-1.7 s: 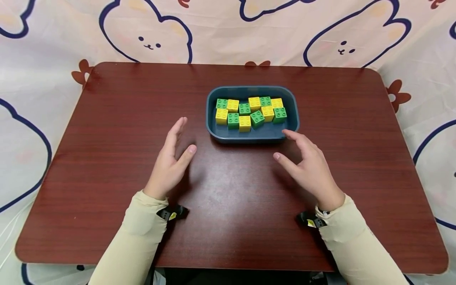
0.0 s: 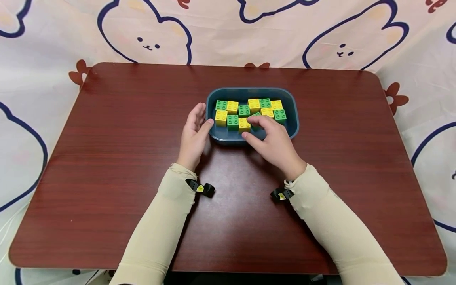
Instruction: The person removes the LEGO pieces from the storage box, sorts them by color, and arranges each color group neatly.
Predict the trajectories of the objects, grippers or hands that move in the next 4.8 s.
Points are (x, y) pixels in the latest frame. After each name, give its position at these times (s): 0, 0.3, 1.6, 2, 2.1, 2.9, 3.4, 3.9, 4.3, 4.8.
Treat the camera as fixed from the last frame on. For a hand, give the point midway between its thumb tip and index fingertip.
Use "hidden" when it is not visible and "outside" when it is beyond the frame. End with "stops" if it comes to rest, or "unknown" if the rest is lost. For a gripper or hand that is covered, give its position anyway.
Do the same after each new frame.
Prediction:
yellow LEGO brick: (221, 117) (221, 117) (221, 117) (221, 117) (221, 117) (220, 116) (220, 115) (221, 115) (224, 118) (225, 129)
right hand: (240, 128) (237, 126) (220, 117) (219, 114) (219, 114) (217, 116) (218, 115) (219, 114) (223, 118) (225, 130)

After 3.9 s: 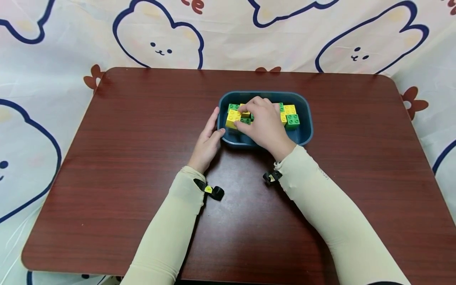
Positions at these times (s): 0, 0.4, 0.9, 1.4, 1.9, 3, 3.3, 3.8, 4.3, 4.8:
yellow LEGO brick: (234, 119) (237, 122) (238, 134) (234, 148) (226, 160) (227, 159) (227, 161) stops
right hand: (231, 118) (236, 122) (238, 134) (232, 151) (225, 162) (226, 163) (225, 160) (226, 163) (228, 151) (241, 134)

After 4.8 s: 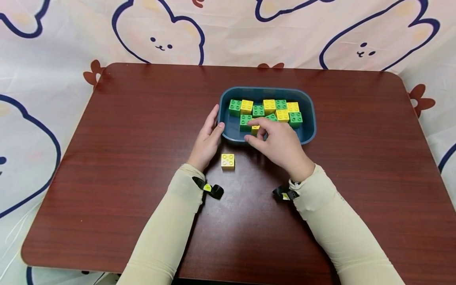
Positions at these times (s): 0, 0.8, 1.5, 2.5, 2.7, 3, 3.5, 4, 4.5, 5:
yellow LEGO brick: (256, 129) (258, 125) (258, 126) (259, 125) (260, 124) (257, 130) (252, 143) (247, 151) (244, 160) (242, 161)
right hand: (242, 132) (253, 125) (256, 126) (255, 124) (256, 124) (254, 129) (249, 144) (244, 153) (241, 160) (239, 161)

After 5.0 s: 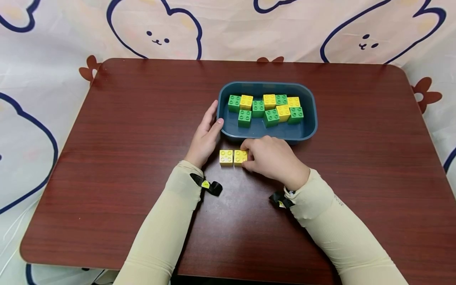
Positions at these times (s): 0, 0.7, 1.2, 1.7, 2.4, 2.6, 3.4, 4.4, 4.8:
right hand: (238, 158) (235, 158) (235, 153) (235, 144) (241, 127) (245, 120) (241, 105) (242, 101) (242, 101)

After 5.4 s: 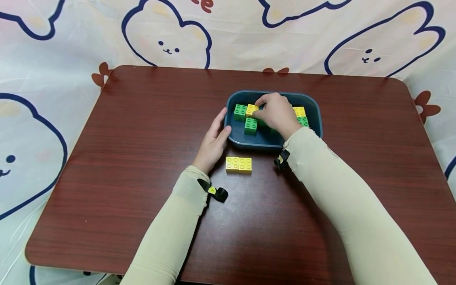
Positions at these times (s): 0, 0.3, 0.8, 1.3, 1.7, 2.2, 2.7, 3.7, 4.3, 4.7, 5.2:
yellow LEGO brick: (252, 110) (252, 111) (252, 109) (254, 112) (254, 122) (259, 139) (263, 152) (259, 167) stops
right hand: (249, 109) (250, 110) (249, 109) (252, 109) (254, 121) (259, 141) (261, 154) (257, 168) (256, 167) (254, 164) (256, 153)

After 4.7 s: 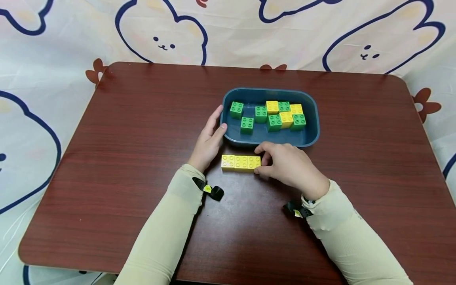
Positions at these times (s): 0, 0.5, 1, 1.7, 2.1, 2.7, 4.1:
right hand: (250, 163) (251, 151) (262, 135) (266, 126) (270, 111) (269, 107) (273, 109)

